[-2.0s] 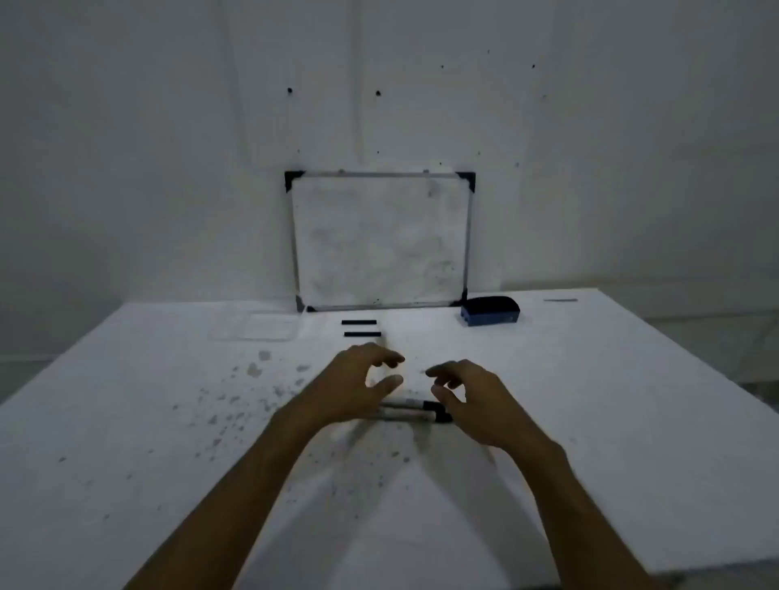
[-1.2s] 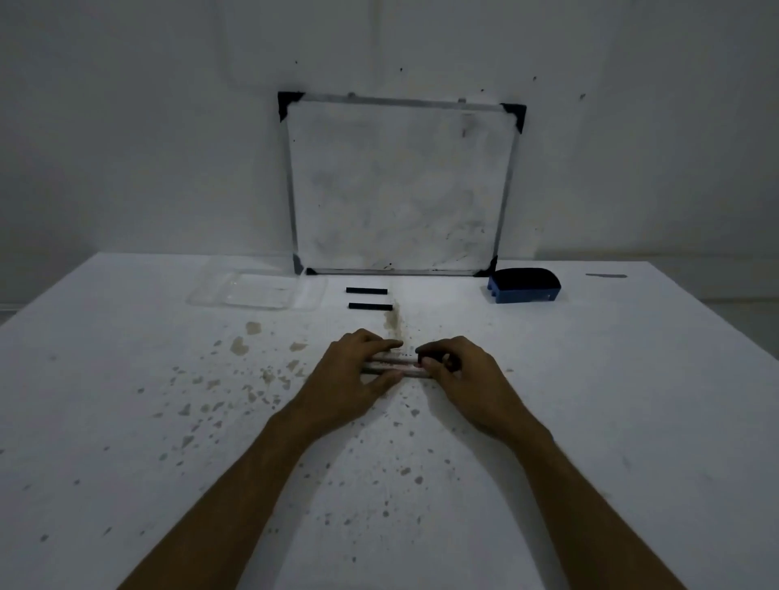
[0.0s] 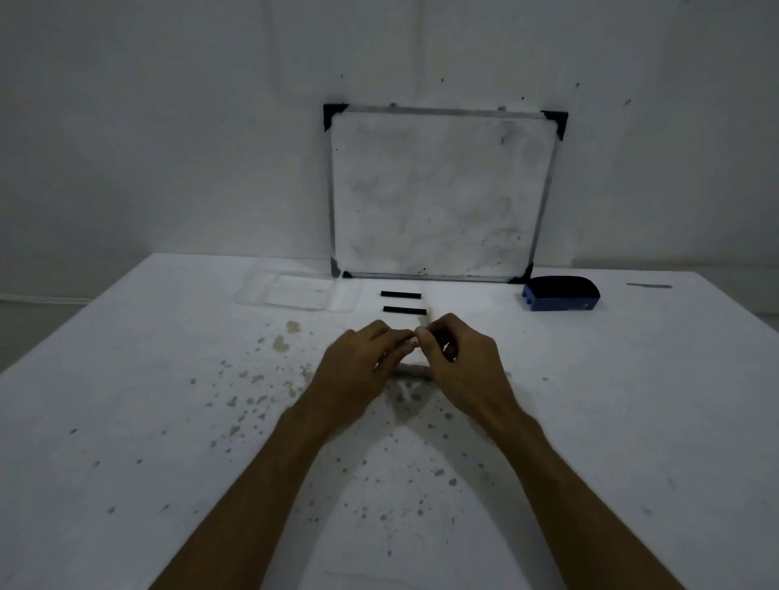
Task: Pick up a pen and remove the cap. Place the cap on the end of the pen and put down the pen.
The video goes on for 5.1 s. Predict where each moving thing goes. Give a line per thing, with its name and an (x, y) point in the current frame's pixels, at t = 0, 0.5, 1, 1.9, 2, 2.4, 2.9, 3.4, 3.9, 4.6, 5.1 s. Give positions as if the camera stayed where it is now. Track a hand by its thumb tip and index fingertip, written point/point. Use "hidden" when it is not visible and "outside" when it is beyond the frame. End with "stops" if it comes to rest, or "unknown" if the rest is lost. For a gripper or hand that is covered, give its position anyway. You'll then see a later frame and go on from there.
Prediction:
white marker with black cap: (413, 342) (439, 369) (435, 359) (405, 344) (405, 341) (397, 326) (458, 315) (403, 332) (462, 323) (392, 332) (387, 316)
small black marker end cap: hidden hidden hidden (472, 334) (472, 336) (472, 342) (471, 349) (471, 356) stops
black ink cartridge: hidden hidden hidden hidden hidden hidden hidden hidden (411, 339) (343, 323) (292, 249)
left hand: (408, 343)/(411, 332) (440, 350)/(433, 392) (440, 356)/(446, 352) (405, 340)/(414, 338) (406, 339)/(416, 338) (368, 306)/(385, 311) (355, 299)/(401, 317) (367, 320)/(421, 322) (400, 336)/(410, 330) (340, 331)/(340, 328) (287, 251)/(289, 244)
right hand: (420, 328)/(424, 338) (455, 326)/(456, 370) (457, 324)/(451, 370) (478, 323)/(472, 339) (470, 337)/(474, 342) (432, 325)/(435, 310) (472, 302)/(451, 312) (398, 335)/(392, 343) (466, 309)/(455, 322) (399, 330)/(399, 323) (323, 333)/(337, 317)

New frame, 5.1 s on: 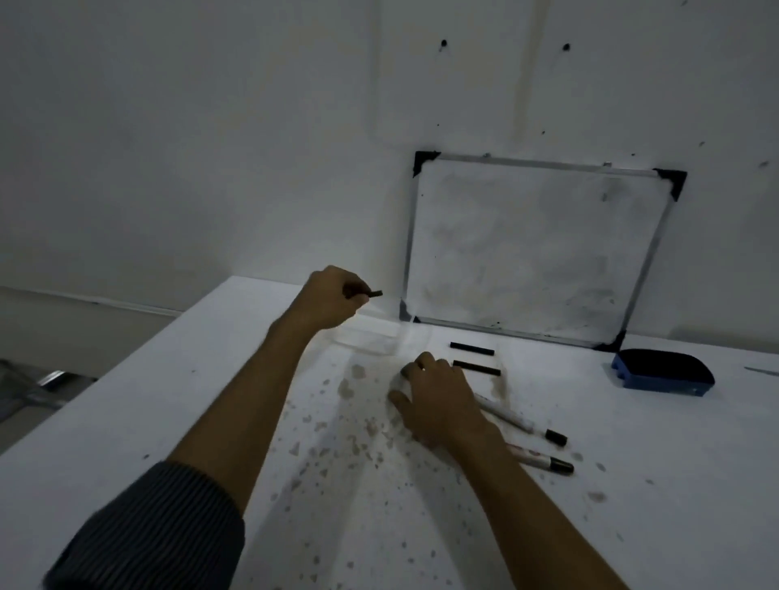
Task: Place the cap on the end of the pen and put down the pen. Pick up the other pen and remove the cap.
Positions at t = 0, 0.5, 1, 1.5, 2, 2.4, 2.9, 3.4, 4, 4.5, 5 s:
white marker with black cap: (497, 410) (497, 410) (497, 410) (503, 427) (492, 447) (436, 412) (430, 404) (476, 411) (511, 450) (501, 445) (498, 437)
black ink cartridge: (369, 293) (379, 321) (370, 319) stops
black ink cartridge: (476, 367) (476, 367) (476, 367) (476, 367) (476, 367) (476, 367) (475, 365) (538, 389) (540, 397) (532, 402) hidden
left hand: (364, 295)/(366, 287) (373, 322)/(375, 310) (442, 377)/(441, 349) (444, 410)/(433, 370) (482, 426)/(468, 391) (429, 383)/(434, 370) (436, 381)/(437, 371) (454, 380)/(472, 371) (492, 424)/(497, 399) (487, 422)/(495, 401) (480, 418)/(490, 401)
right hand: (392, 386)/(405, 369) (391, 389)/(405, 369) (465, 390)/(466, 378) (503, 413)/(507, 407) (488, 418)/(500, 390) (502, 383)/(505, 370) (486, 369)/(491, 368) (567, 392)/(560, 383) (571, 391)/(571, 385) (554, 397)/(555, 379) (578, 420)/(569, 408)

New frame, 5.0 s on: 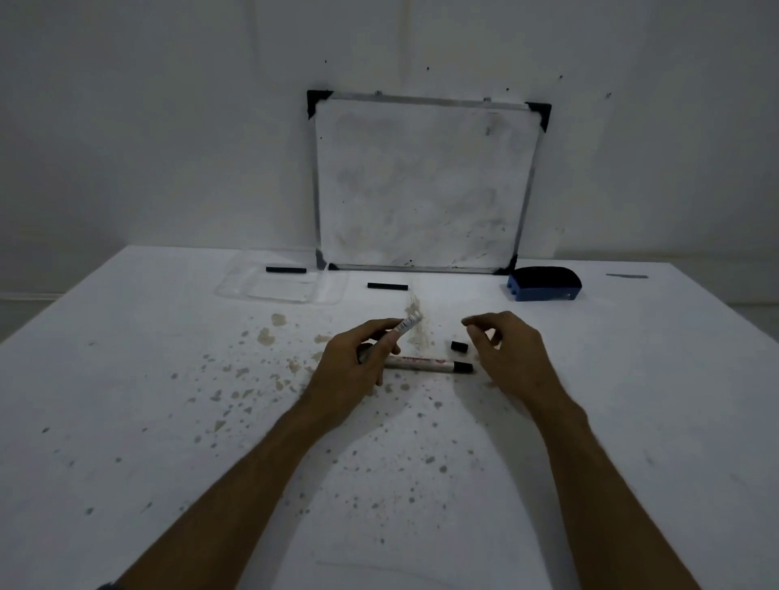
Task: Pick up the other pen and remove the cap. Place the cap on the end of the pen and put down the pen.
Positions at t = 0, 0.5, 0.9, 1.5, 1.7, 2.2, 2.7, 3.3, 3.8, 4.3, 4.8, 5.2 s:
white marker with black cap: (392, 336) (391, 337) (395, 344) (396, 339) (392, 339) (420, 312) (478, 312) (543, 327) stops
red-labelled marker with black cap: (426, 364) (426, 364) (426, 364) (426, 364) (426, 364) (426, 364) (426, 364) (426, 364) (414, 362) (401, 328) (361, 353) (405, 351)
small black marker end cap: (459, 347) (463, 320) (426, 316) (426, 319) (424, 319) (441, 282) (454, 273) (523, 302) stops
small white marker end cap: (373, 358) (373, 358) (373, 358) (373, 358) (373, 358) (373, 358) (373, 358) (373, 358) (376, 323) (379, 286) (392, 313) (388, 304)
left hand: (389, 335)/(397, 321) (389, 336)/(397, 321) (401, 339)/(405, 321) (396, 336)/(405, 319) (388, 334)/(399, 320) (415, 318)/(427, 305) (475, 302)/(474, 308) (486, 376)/(455, 339) (403, 333)/(398, 327) (363, 306)/(369, 301) (378, 319)/(392, 324) (403, 345)/(404, 344)
right hand: (472, 325)/(466, 318) (468, 321)/(463, 315) (440, 313)/(429, 309) (433, 315)/(426, 303) (431, 319)/(424, 307) (449, 289)/(449, 279) (489, 324)/(497, 325) (549, 329)/(561, 335) (438, 349)/(446, 328) (401, 316)/(404, 316) (419, 306)/(414, 329) (425, 323)/(431, 365)

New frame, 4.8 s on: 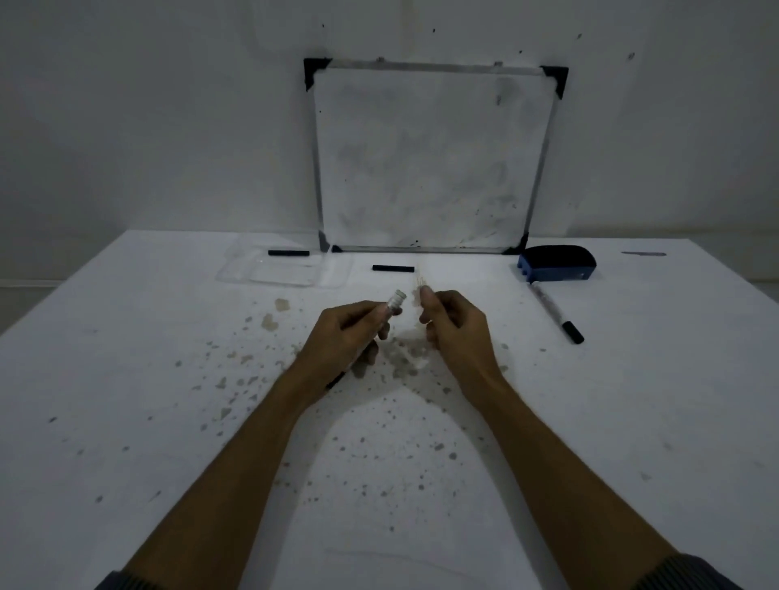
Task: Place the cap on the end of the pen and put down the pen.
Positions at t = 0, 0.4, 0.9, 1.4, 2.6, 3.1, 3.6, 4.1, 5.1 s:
red-labelled marker with black cap: (368, 338) (412, 336) (374, 327) (425, 302) (444, 309) (467, 312) (457, 308) (471, 299) (459, 301)
small white marker end cap: (398, 298) (394, 289) (389, 277) (376, 322) hidden (375, 309) (368, 324) hidden hidden
left hand: (384, 304)/(399, 309) (411, 331)/(411, 329) (378, 293)/(400, 303) (395, 311)/(397, 316) (398, 308)/(403, 349) (367, 299)/(374, 334) (376, 321)/(363, 313) (370, 304)/(417, 311) (393, 307)/(425, 318)
right hand: (426, 290)/(422, 313) (433, 307)/(440, 351) (420, 302)/(420, 327) (433, 293)/(422, 298) (419, 302)/(410, 328) (446, 301)/(430, 320) (436, 298)/(422, 317) (446, 293)/(438, 310) (425, 300)/(422, 308)

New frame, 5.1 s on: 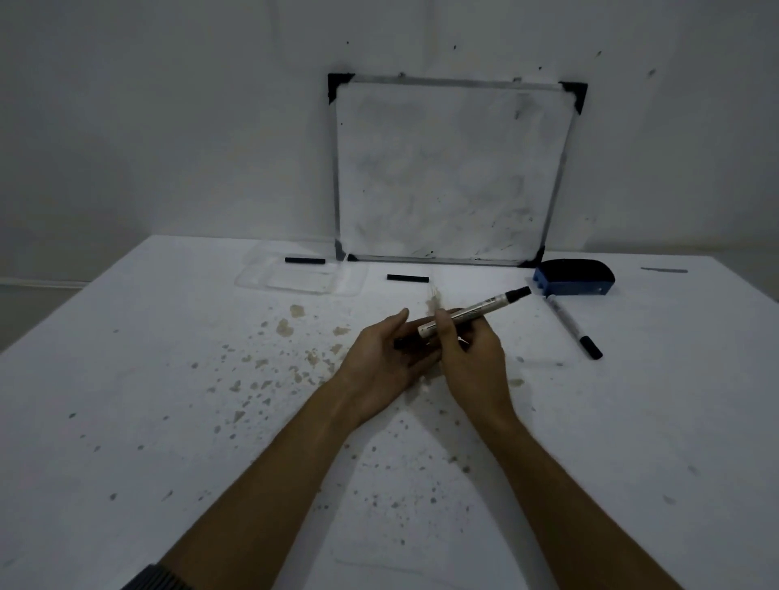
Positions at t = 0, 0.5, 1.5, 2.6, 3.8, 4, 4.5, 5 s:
red-labelled marker with black cap: (475, 311) (492, 303) hidden (419, 346) (366, 310) (372, 315) (370, 312) (386, 323)
dark grey ink cartridge: (408, 341) (409, 326) (299, 267) (293, 284) stops
black ink cartridge: (408, 279) (408, 279) (408, 279) (408, 279) (408, 279) (408, 279) (427, 291) (455, 303)
left hand: (408, 315)/(440, 327) (394, 329)/(413, 323) (295, 271)/(298, 264) (361, 292)/(366, 284) (365, 303)/(373, 315) (370, 309)/(375, 310) (367, 310)/(376, 305) (392, 326)/(396, 304)
right hand: (441, 309)/(438, 316) (476, 304)/(462, 309) (344, 309)/(364, 291) (398, 307)/(402, 292) (428, 301)/(439, 284) (412, 284)/(426, 272) (444, 299)/(442, 296) (472, 298)/(472, 291)

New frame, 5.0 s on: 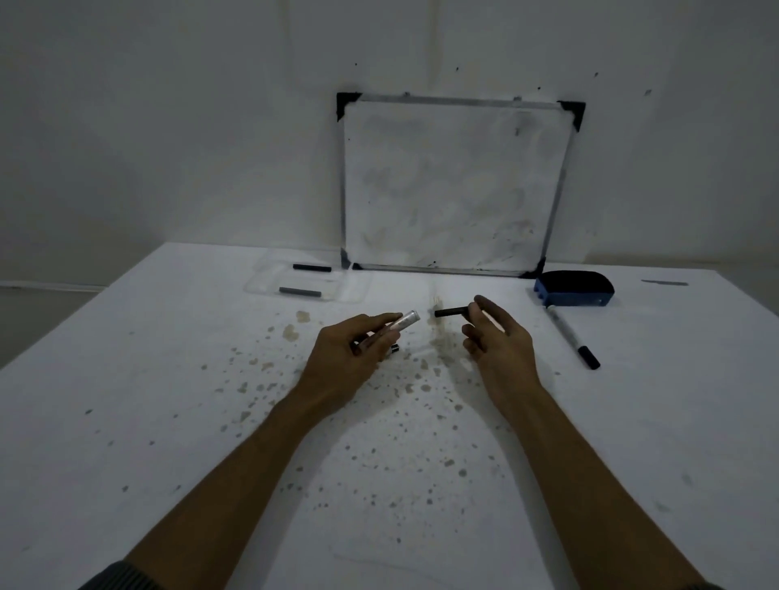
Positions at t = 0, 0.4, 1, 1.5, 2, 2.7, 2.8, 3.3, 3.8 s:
red-labelled marker with black cap: (387, 330) (393, 340) (369, 318) (364, 316) (404, 346) (401, 338) (400, 338) (404, 335) (484, 341)
small white marker end cap: (393, 349) (393, 349) (393, 349) (394, 343) (438, 326) (423, 320) (423, 321) (422, 317) (463, 295)
left hand: (393, 333)/(397, 312) (400, 342)/(405, 319) (370, 313)/(382, 302) (367, 308)/(372, 300) (409, 343)/(419, 326) (394, 335)/(411, 327) (392, 334)/(411, 332) (400, 330)/(416, 339) (475, 312)/(484, 322)
right hand: (471, 307)/(471, 300) (463, 309)/(461, 304) (406, 327)/(402, 295) (394, 341)/(393, 333) (442, 319)/(427, 321) (433, 319)/(423, 310) (430, 321)/(421, 313) (425, 319)/(419, 307) (496, 343)/(501, 335)

